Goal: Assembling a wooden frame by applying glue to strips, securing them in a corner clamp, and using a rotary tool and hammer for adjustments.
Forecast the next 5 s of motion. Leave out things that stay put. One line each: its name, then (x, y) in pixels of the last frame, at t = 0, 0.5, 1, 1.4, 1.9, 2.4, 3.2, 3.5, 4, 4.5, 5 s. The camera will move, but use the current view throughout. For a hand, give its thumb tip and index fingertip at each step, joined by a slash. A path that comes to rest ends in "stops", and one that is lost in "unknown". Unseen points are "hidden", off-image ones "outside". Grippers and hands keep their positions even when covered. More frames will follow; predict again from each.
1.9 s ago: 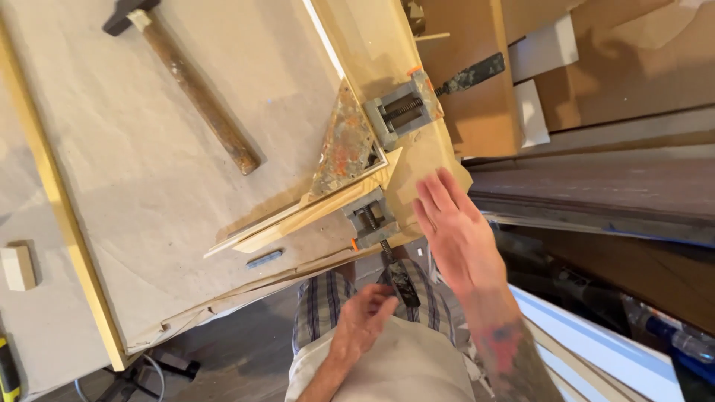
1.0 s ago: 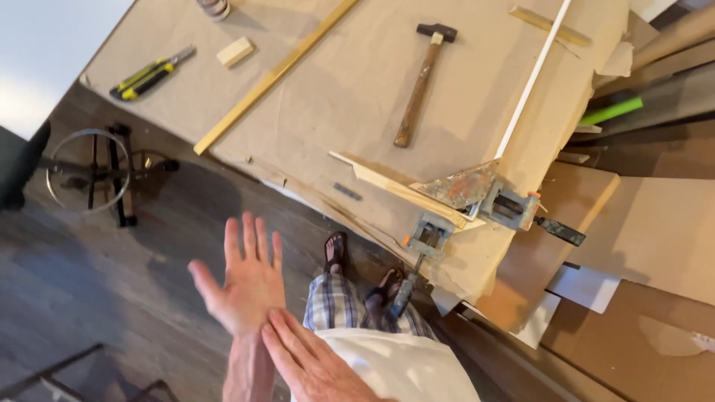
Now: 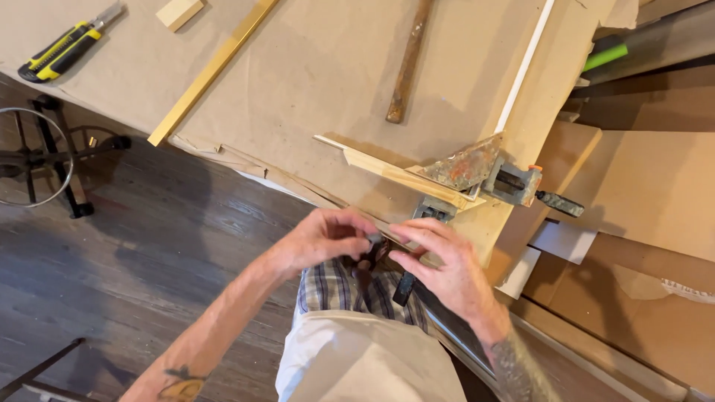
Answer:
wooden-handled hammer: (411, 50) (411, 50) (411, 50) (411, 50) (411, 50) (411, 50) (411, 50) (411, 50) (446, 68) (614, 184) (500, 160)
gray strip of brad nails: (374, 238) (376, 244) (373, 243) (374, 244) (371, 226) (346, 199) (343, 182) stops
single small brad nail: hidden hidden hidden hidden hidden (401, 222) (373, 205) (383, 209) (438, 202) (478, 196) (479, 197)
left hand: (370, 247)/(376, 230) (375, 253)/(379, 243) (377, 254)/(379, 244) (367, 244)/(374, 240) (366, 231)/(372, 229) (352, 205)/(356, 195) (372, 215)/(373, 204) (380, 210)/(379, 205) (451, 206)/(449, 205) (473, 200)/(470, 201) (475, 195)/(470, 201)
right hand: (395, 260)/(388, 236) (378, 247)/(371, 235) (372, 246)/(372, 237) (383, 249)/(383, 241) (375, 232)/(373, 216) (407, 224)/(398, 221) (382, 212)/(375, 202) (403, 186)/(394, 191) (432, 31)/(435, 32) (555, 218)/(555, 226) (482, 196)/(497, 200)

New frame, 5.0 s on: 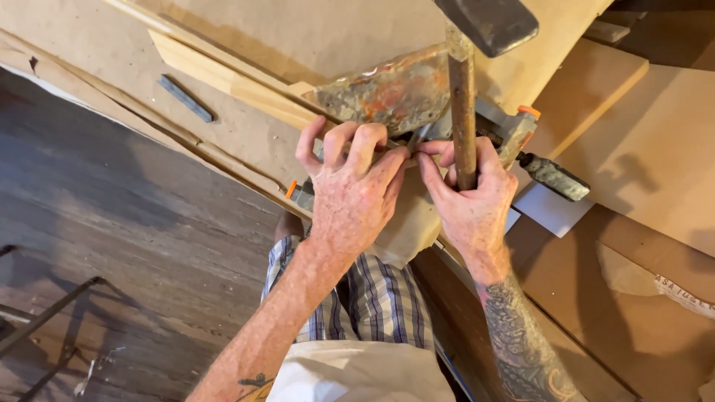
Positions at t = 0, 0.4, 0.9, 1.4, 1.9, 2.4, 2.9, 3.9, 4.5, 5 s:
wooden-handled hammer: (463, 89) (466, 88) (456, 90) (452, 100) (472, 245) (449, 247) (449, 249) (528, 309) (468, 311) (471, 262)
left hand: (405, 151)/(395, 161) (403, 150)/(392, 162) (401, 150)/(390, 163) (400, 149)/(392, 163) (389, 155)/(397, 161) (393, 156)/(398, 157) (395, 154)/(397, 157) (395, 172)/(416, 75) (404, 171)/(421, 75) (393, 171)/(413, 80)
right hand: (422, 152)/(442, 165) (423, 154)/(443, 166) (421, 153)/(441, 164) (426, 156)/(442, 165) (471, 308)/(492, 265) (456, 309)/(470, 264) (454, 311)/(475, 266) (494, 364)/(476, 347) (453, 371)/(443, 354) (446, 325)/(440, 320)

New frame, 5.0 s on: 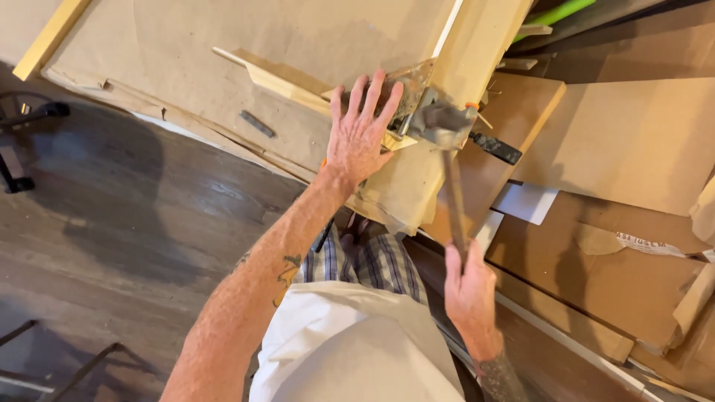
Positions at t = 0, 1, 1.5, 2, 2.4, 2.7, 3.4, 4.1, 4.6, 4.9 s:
wooden-handled hammer: (454, 192) (436, 195) (495, 195) (434, 194) (439, 192) (497, 191) outside (345, 4) stops
black clamp screw handle: (322, 238) (322, 238) (322, 238) (322, 238) (322, 238) (322, 238) (322, 238) (326, 225) (328, 229) (332, 226)
black clamp screw handle: (496, 148) (496, 148) (496, 148) (496, 148) (496, 148) (496, 148) (496, 148) (483, 149) stops
left hand: (392, 157)/(397, 89) (390, 157)/(397, 87) (393, 155)/(397, 87) (393, 156)/(398, 87) (390, 158)/(398, 86) (402, 166)/(401, 102) (395, 198)/(407, 168) (352, 220)/(338, 235) (345, 230)/(338, 244) (354, 226)/(343, 246)
right hand: (449, 251)/(445, 255) (446, 245)/(443, 252) (469, 249)/(463, 245) (448, 245)/(446, 246) (449, 240)/(447, 250) (499, 249)/(483, 255) (340, 14)/(351, 4) (466, 167)/(486, 171) (477, 161)/(492, 164) (482, 154)/(494, 151)

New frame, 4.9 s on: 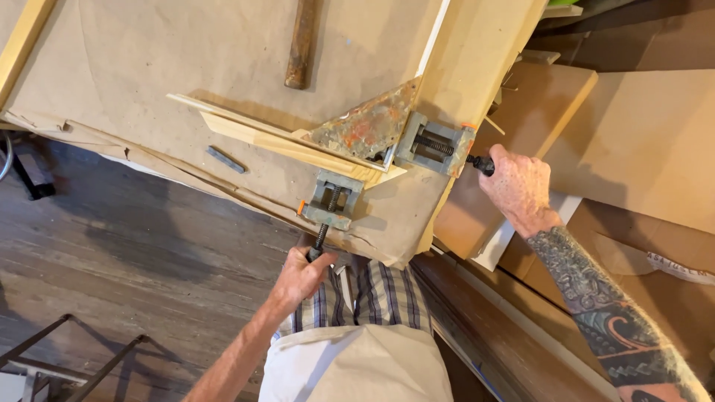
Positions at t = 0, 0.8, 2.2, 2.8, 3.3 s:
paint-stained triangular plate: (371, 125) (371, 125) (371, 125) (373, 119) (356, 26)
black clamp screw handle: (314, 255) (309, 274) hidden (300, 277) (300, 277)
black clamp screw handle: (485, 165) (503, 176) stops
left hand: (335, 257)/(321, 282) (310, 281)/(315, 277) (367, 189)/(300, 140) (379, 163)/(346, 75) (378, 78)/outside
right hand: (484, 170)/(498, 167) (514, 175)/(502, 176) (503, 192)/(527, 160) (506, 197)/(529, 166) (507, 201)/(527, 172)

